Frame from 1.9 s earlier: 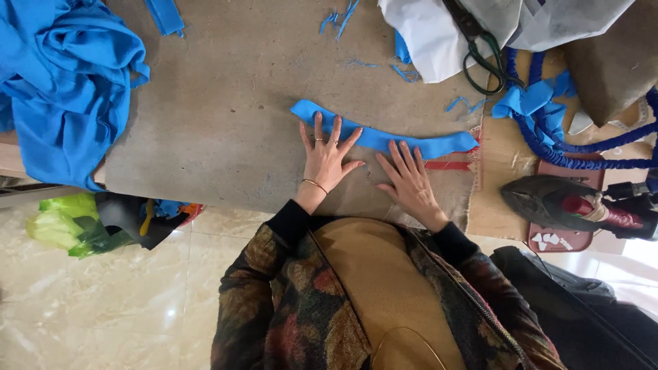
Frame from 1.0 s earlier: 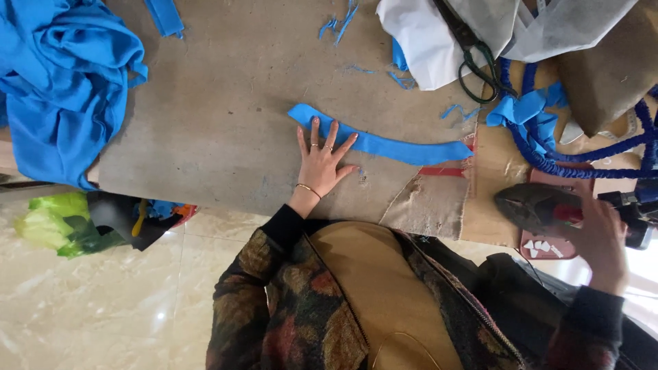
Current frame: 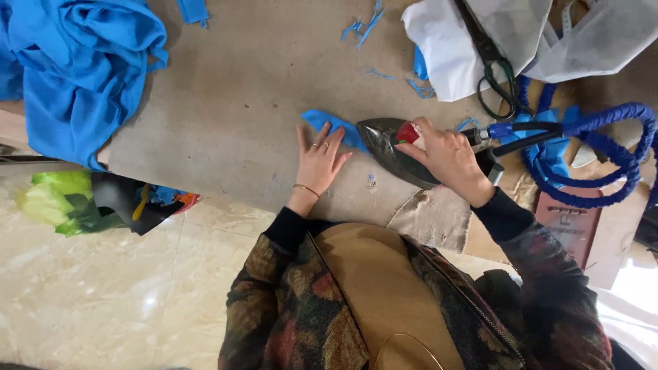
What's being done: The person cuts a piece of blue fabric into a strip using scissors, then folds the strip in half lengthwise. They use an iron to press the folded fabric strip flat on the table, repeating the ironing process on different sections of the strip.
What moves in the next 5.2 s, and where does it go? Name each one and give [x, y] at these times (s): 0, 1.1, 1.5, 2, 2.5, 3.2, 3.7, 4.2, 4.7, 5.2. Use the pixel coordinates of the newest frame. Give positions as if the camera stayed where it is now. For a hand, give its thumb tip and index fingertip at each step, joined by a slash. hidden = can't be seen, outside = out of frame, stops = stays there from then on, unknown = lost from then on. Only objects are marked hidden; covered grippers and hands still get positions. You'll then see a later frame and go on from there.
curved blue fabric strip: [347, 133] [340, 124] [336, 123] [336, 121] [330, 121] [324, 117] [313, 116] [307, 116] [307, 110] [307, 110]
steam iron with red handle: [419, 151] [411, 147] [407, 148] [407, 146] [397, 142] [387, 138] [367, 129] [353, 124] [350, 122] [337, 125]
left hand: [355, 152]/[348, 129] [347, 147]/[337, 130] [343, 145]/[337, 123] [341, 140]/[330, 122] [333, 132]/[321, 106] [318, 131]/[309, 103] [311, 129]/[306, 106] [306, 128]/[299, 105] [232, 115]/[217, 100] [187, 122]/[173, 117]
right hand: [401, 147]/[418, 123] [392, 149]/[411, 126] [389, 148]/[407, 130] [385, 146]/[406, 127] [376, 140]/[397, 123] [370, 132]/[391, 116] [352, 122]/[373, 105] [344, 115]/[364, 98] [332, 114]/[349, 91] [319, 112]/[337, 85]

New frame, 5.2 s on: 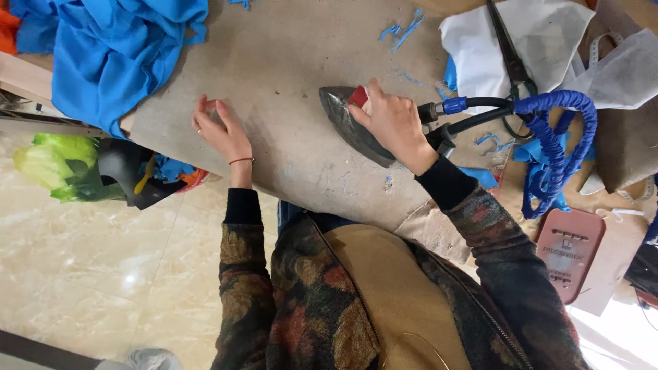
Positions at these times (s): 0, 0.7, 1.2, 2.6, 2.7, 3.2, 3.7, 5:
curved blue fabric strip: [479, 177] [479, 177] [479, 177] [370, 128] [372, 130] [346, 111] [346, 111] [401, 149]
steam iron with red handle: [374, 123] [386, 141] [398, 148] [439, 168] [442, 167] [414, 149] [409, 151] [425, 199]
left hand: [217, 103]/[203, 96] [229, 99]/[208, 93] [233, 101]/[214, 94] [361, 146]/[358, 122] [359, 147]/[356, 124] [325, 123]/[323, 103] [248, 106]/[228, 91] [338, 94]/[336, 89]
right hand: [351, 110]/[371, 86] [368, 133]/[390, 111] [379, 143]/[403, 129] [423, 167]/[446, 153] [424, 166]/[448, 151] [393, 146]/[417, 132] [391, 147]/[413, 134] [408, 211]/[419, 189]

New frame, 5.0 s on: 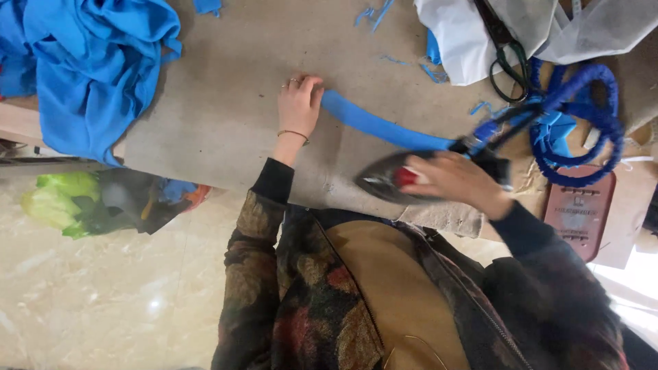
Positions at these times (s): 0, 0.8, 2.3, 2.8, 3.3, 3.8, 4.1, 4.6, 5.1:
curved blue fabric strip: [389, 132] [471, 134] [471, 134] [471, 134] [410, 151] [434, 174] [451, 186] [394, 177] [384, 133]
steam iron with red handle: [424, 179] [586, 216] [578, 216] stops
wooden block: hidden hidden [356, 126] [244, 47] [239, 51] stops
left hand: [321, 89]/[318, 83] [372, 12]/outside [331, 135]/[346, 97] [242, 85]/[215, 42] [335, 105]/[324, 95] [366, 131]/[362, 122] [368, 135]/[366, 122] [341, 153]/[352, 152] [311, 122]/[305, 116]
right hand: [409, 194]/[416, 170] [591, 220]/[608, 207] [560, 219]/[604, 187] [436, 151]/[444, 129] [369, 125]/[370, 110] [369, 125]/[369, 120] [370, 131]/[371, 126] [512, 120]/[458, 137] [431, 119]/[438, 106]

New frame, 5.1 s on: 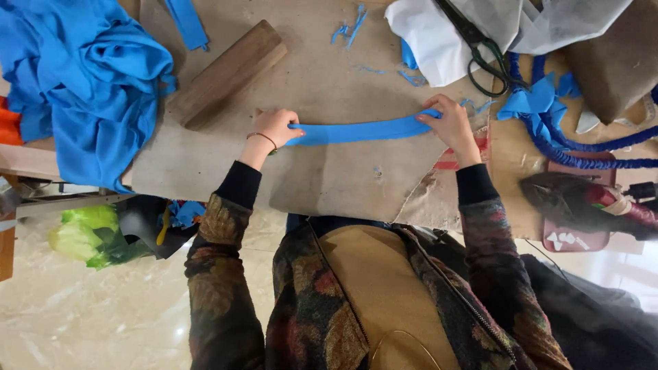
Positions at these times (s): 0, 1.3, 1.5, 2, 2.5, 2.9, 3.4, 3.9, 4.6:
curved blue fabric strip: [356, 132] [348, 125] [347, 124] [346, 121] [348, 119] [345, 121] [331, 118] [292, 114] [332, 108]
steam iron with red handle: [581, 201] [581, 201] [581, 201] [582, 199] [566, 200] [456, 145] [421, 127] [378, 125] [328, 121]
left hand: [302, 134]/[296, 129] [309, 142]/[291, 114] [306, 134]/[291, 109] [339, 152]/[330, 121] [381, 158]/[378, 126] [378, 151]/[370, 126] [319, 143]/[312, 121] [297, 134]/[285, 109] [241, 116]/[235, 97]
right hand: [416, 118]/[422, 105] [413, 144]/[425, 118] [417, 142]/[426, 118] [557, 196]/[617, 161] [579, 198]/[594, 193] [456, 147]/[476, 126] [408, 132]/[435, 117] [360, 133]/[390, 116] [303, 117]/[332, 102]

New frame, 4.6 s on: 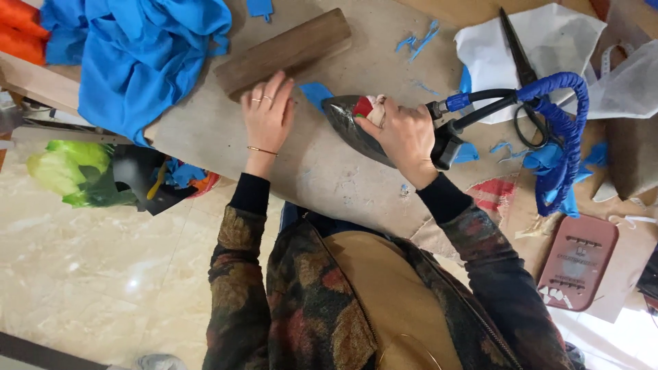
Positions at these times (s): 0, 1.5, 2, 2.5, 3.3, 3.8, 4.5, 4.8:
steam iron with red handle: [380, 129] [469, 143] [467, 142] [484, 145] [442, 146] [449, 154] [572, 248] [590, 253]
wooden block: [284, 53] [284, 51] [326, 107] [314, 105] [307, 105] [308, 105] [329, 110] [422, 145]
left hand: [289, 99]/[290, 78] [308, 65]/[306, 21] [342, 131]/[364, 105] [326, 133]/[349, 110] [319, 131]/[340, 105] [320, 130]/[340, 104] [338, 132]/[357, 106] [419, 168]/[452, 146]
right hand: [356, 119]/[390, 112] [457, 138]/[489, 125] [459, 135]/[490, 131] [473, 143]/[505, 132] [421, 143]/[451, 130] [429, 162]/[455, 143] [604, 242]/[599, 251] [612, 257]/[627, 270]

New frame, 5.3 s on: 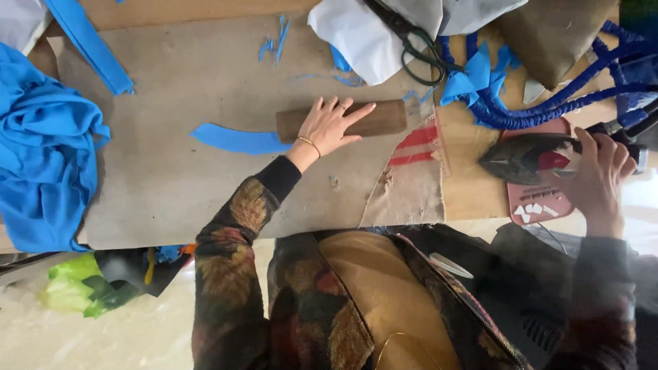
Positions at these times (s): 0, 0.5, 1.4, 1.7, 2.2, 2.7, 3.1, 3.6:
curved blue fabric strip: [265, 143] [265, 143] [268, 147] [223, 188] [248, 179] [174, 303] [248, 239] [306, 195]
wooden block: [341, 121] [319, 92] [290, 76] stops
left hand: [360, 135]/[373, 103] [342, 112]/[356, 75] [356, 135]/[353, 122] [358, 137]/[357, 129] [251, 155]/[246, 147] [312, 168]/[286, 131] [313, 129]/[310, 135] [290, 155]/[297, 149]
right hand: [543, 175]/[576, 131] [447, 163]/[465, 130] [370, 125]/[373, 117] [366, 129]/[370, 121] [354, 134]/[358, 127] [325, 141]/[321, 132] [392, 101]/[379, 82] [548, 60]/[572, 30]

